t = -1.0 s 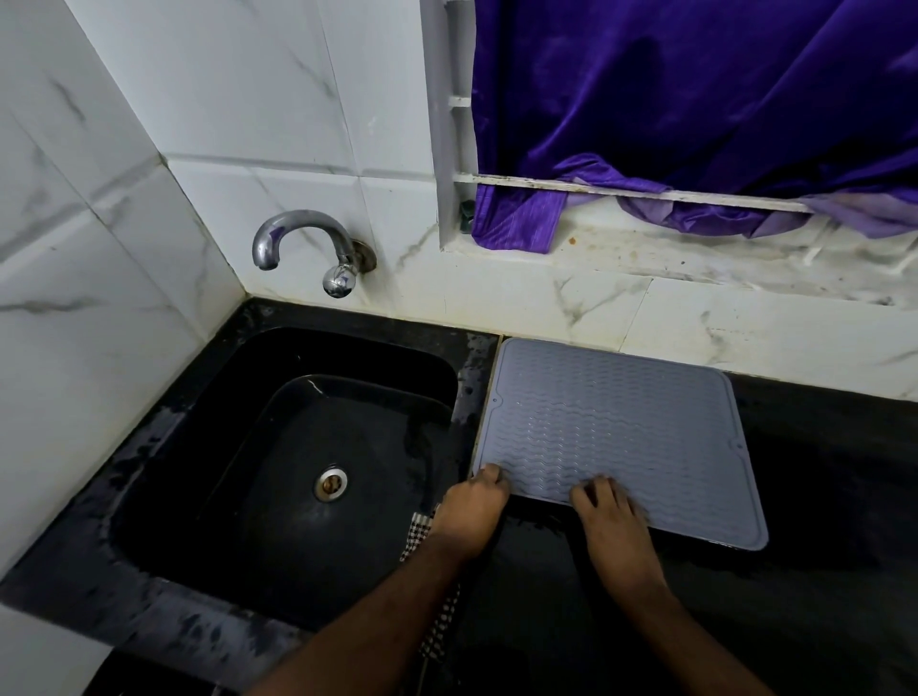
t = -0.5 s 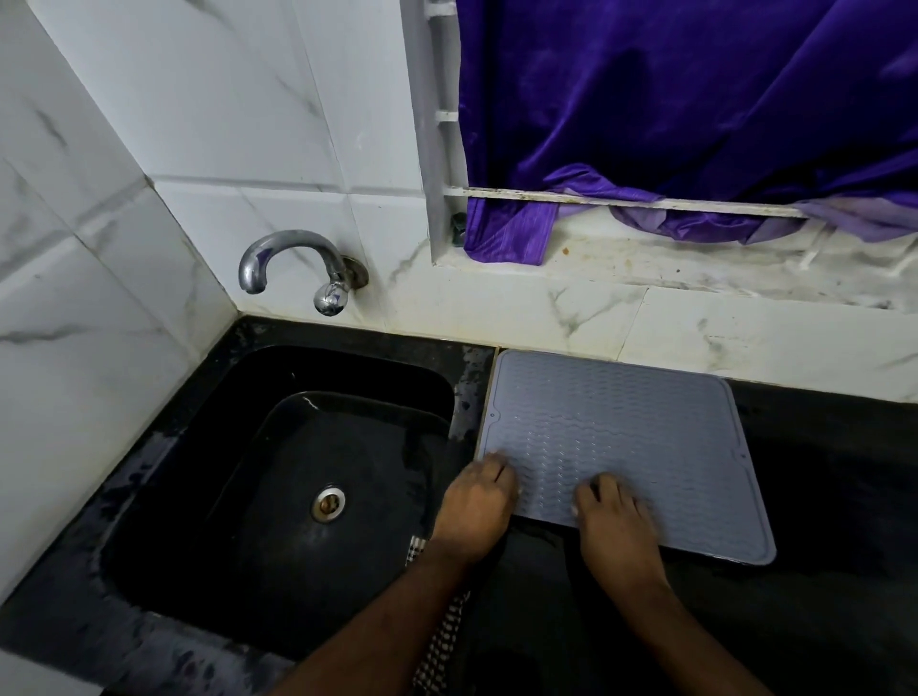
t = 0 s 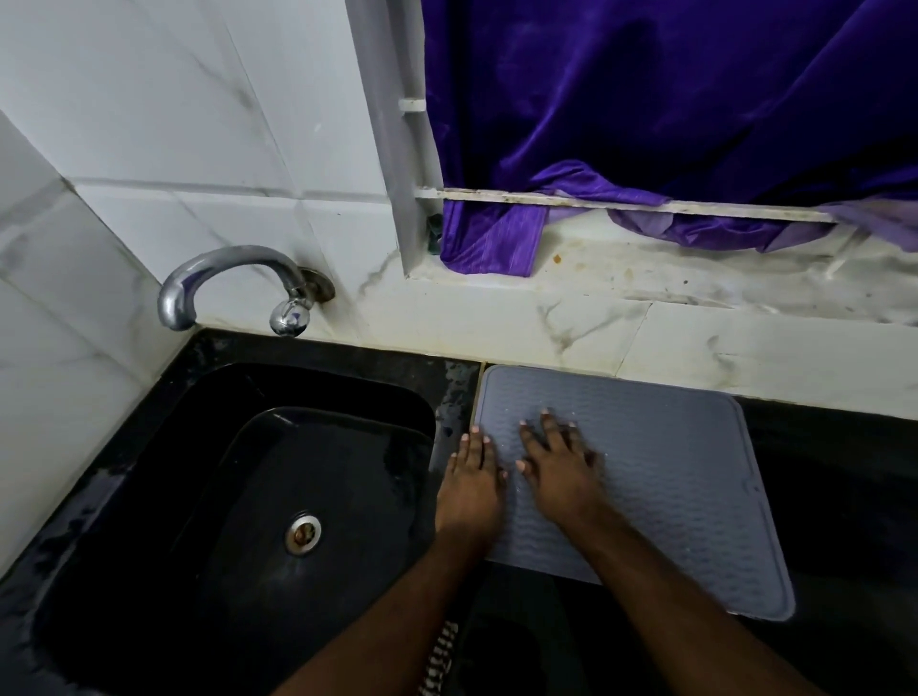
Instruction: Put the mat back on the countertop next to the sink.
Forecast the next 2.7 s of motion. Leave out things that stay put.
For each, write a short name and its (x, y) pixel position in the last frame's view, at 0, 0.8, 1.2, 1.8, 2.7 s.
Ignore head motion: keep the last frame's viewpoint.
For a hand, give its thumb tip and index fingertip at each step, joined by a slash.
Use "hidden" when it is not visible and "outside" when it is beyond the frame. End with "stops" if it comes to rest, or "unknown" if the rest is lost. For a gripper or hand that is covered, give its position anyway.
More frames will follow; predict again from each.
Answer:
left hand: (499, 463)/(481, 428) (500, 470)/(482, 446) (490, 499)/(479, 474) (478, 524)/(471, 491) (453, 574)/(459, 531)
right hand: (521, 460)/(523, 422) (520, 460)/(526, 420) (502, 470)/(514, 430) (503, 515)/(505, 471) (496, 561)/(487, 516)

